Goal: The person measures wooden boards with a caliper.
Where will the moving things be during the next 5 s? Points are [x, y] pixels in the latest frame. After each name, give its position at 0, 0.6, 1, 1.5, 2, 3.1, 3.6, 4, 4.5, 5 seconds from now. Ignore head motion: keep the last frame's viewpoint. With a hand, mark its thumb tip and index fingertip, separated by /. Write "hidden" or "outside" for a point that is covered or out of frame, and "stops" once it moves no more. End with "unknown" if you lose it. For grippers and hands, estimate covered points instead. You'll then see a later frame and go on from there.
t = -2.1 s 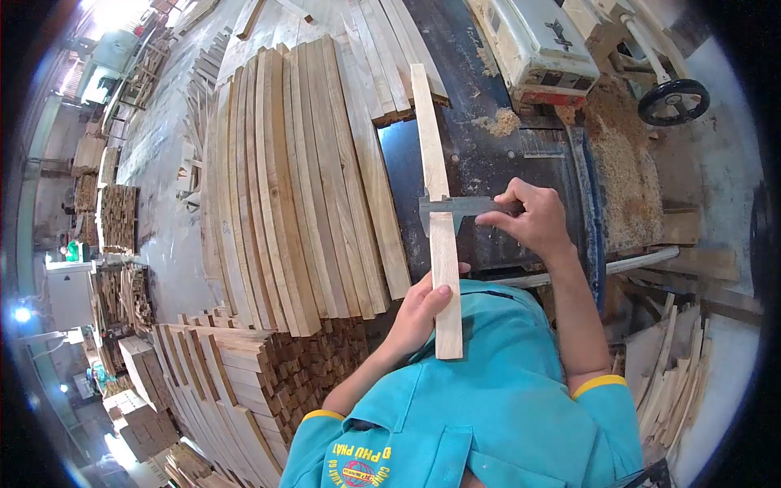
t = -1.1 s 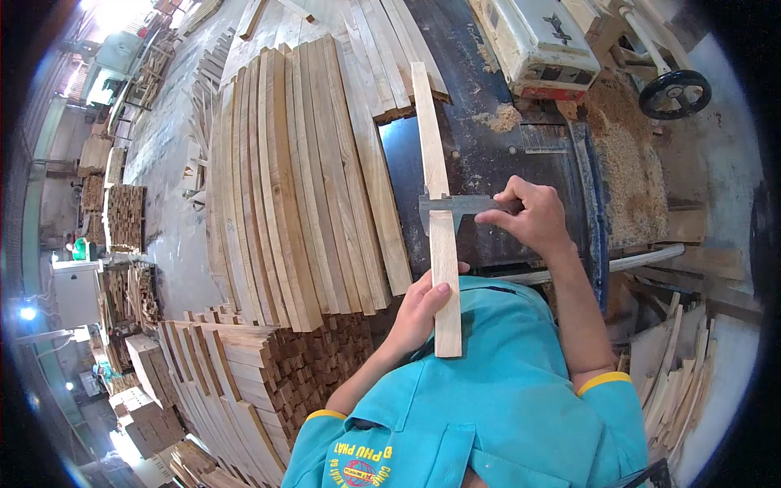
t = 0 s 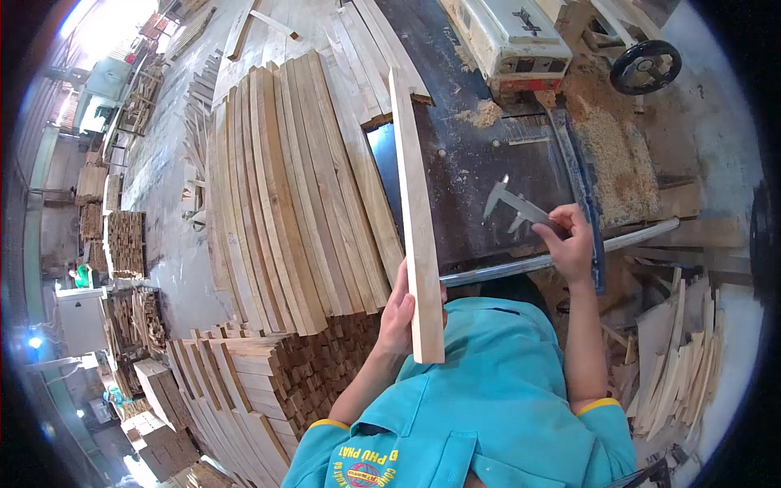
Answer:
metal vernier caliper: [522, 207] [564, 264] [590, 334] [576, 371] [584, 338] hidden hidden hidden hidden hidden
pale wooden board with split end: [416, 207] [471, 242] [536, 294] [549, 305] [552, 312] [519, 358] [509, 371] [505, 369] [511, 363] [537, 367]
left hand: [407, 295]/[416, 252] [486, 340]/[469, 287] [542, 366]/[518, 327] [554, 362]/[540, 353] [555, 364]/[551, 351] [509, 382]/[520, 373] [497, 382]/[507, 371] [496, 379]/[503, 367] [507, 389]/[512, 378] [533, 405]/[534, 385]
right hand: [535, 226]/[552, 219] [570, 284]/[585, 277] [590, 351]/[602, 342] [583, 382]/[582, 366] [575, 357]/[572, 350] [493, 345]/[483, 328] [480, 358]/[471, 338] [480, 366]/[476, 344] [502, 371]/[503, 345] [540, 384]/[536, 367]

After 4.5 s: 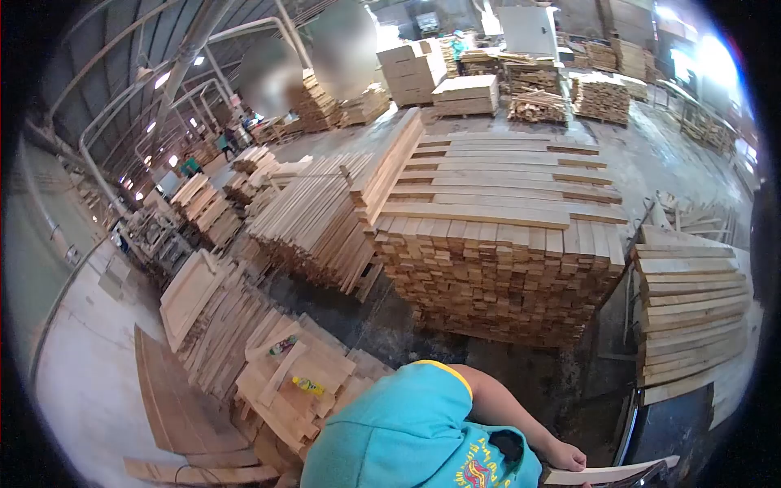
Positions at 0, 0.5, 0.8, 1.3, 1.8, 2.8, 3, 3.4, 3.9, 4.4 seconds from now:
pale wooden board with split end: [610, 473] outside outside outside outside outside outside stops
left hand: [582, 471]/[576, 476] outside outside outside outside outside outside outside outside outside
right hand: [588, 468]/[590, 470] outside outside outside outside outside outside outside stops

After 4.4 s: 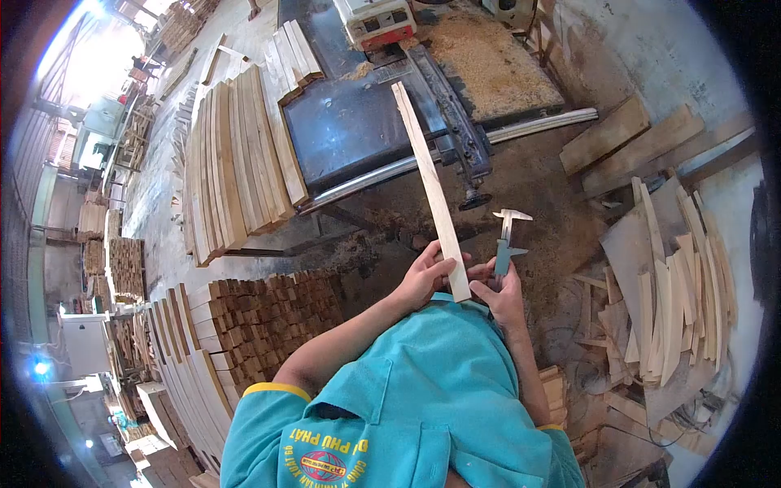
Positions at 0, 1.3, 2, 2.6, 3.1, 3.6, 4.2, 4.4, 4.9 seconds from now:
left hand: [452, 259]/[455, 242] [450, 258]/[457, 242] [432, 256]/[454, 239] [432, 255]/[455, 237] [445, 251]/[453, 242] [454, 250]/[454, 249] [461, 250]/[462, 255] [461, 250]/[460, 257] [455, 248]/[463, 253]

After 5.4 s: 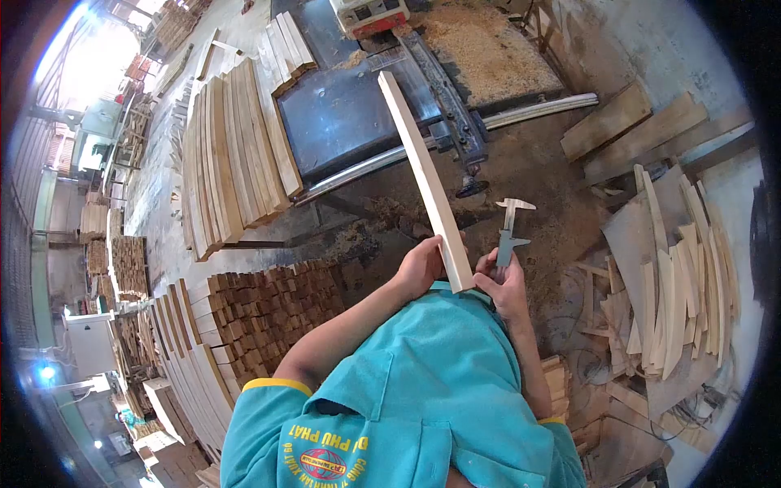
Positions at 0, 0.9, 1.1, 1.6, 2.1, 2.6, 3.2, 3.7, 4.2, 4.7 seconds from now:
metal vernier caliper: [506, 234] [497, 235] [497, 235] [494, 235] [498, 237] [497, 236] [500, 235] [501, 235] [490, 239] [484, 239]
right hand: [474, 276]/[490, 256] [472, 273]/[482, 259] [472, 272]/[481, 257] [472, 273]/[480, 259] [475, 273]/[484, 258] [476, 273]/[484, 258] [478, 272]/[487, 259] [479, 272]/[487, 258] [470, 278]/[479, 263] [463, 281]/[474, 264]

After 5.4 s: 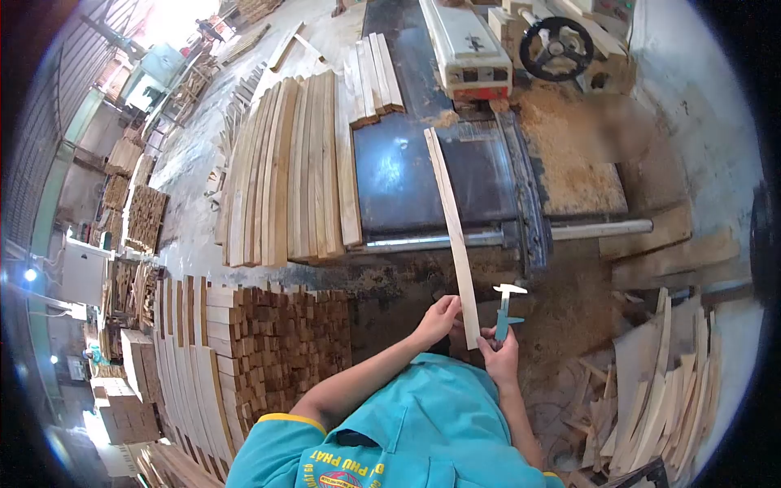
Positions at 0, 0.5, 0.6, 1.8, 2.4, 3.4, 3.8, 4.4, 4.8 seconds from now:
metal vernier caliper: [503, 315] [487, 235] [483, 226] [455, 184] [444, 176] [418, 183] [410, 150] [425, 159] [426, 158]
pale wooden board with split end: [455, 232] [435, 160] [432, 152] [422, 119] [422, 116] [415, 120] stops
pale wooden board with mitered end: [392, 70] [392, 70] [392, 70] [393, 68] [415, 120] [408, 138] [390, 152] [382, 153] [376, 156]
left hand: [458, 299]/[463, 301] [410, 171]/[411, 170] [406, 151]/[404, 149] [414, 102]/[408, 102] [422, 170]/[414, 161] [393, 176]/[387, 171] [366, 181]/[375, 178] [355, 167]/[368, 167] [347, 169]/[374, 168]
right hand: [479, 338]/[491, 333] [469, 254]/[475, 251] [466, 245]/[473, 243] [449, 194]/[457, 197] [441, 188]/[449, 181] [426, 193]/[427, 184] [409, 166]/[421, 159] [424, 174]/[434, 168] [429, 174]/[435, 167]

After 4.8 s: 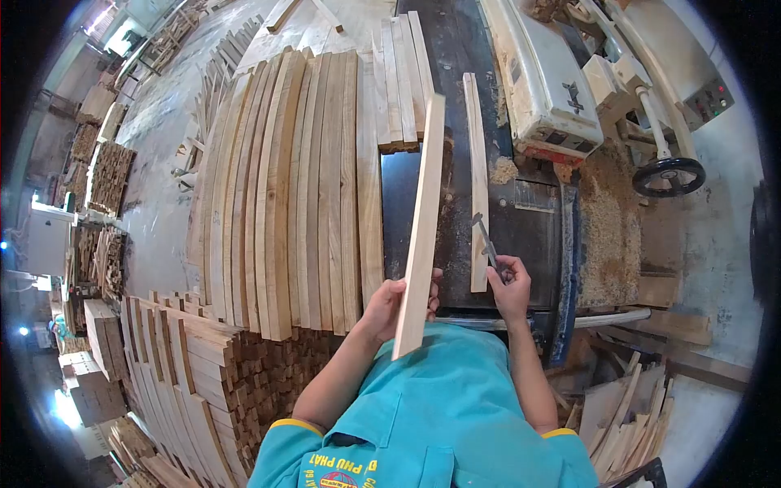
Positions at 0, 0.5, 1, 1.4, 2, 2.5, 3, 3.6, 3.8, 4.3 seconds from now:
metal vernier caliper: [488, 244] [482, 246] [480, 249] [478, 250] [474, 250] stops
pale wooden board with mitered end: [425, 224] [431, 223] [433, 225] [431, 224] [423, 223] [421, 223] [433, 210] [427, 188] [419, 197] [421, 215]
left hand: [405, 274]/[434, 266] [429, 277]/[434, 267] [428, 279]/[428, 263] [422, 277]/[429, 262] [409, 266]/[424, 256] [402, 258]/[425, 258] [429, 284]/[414, 256] [421, 288]/[406, 259] [414, 270]/[406, 251] [423, 254]/[415, 233]

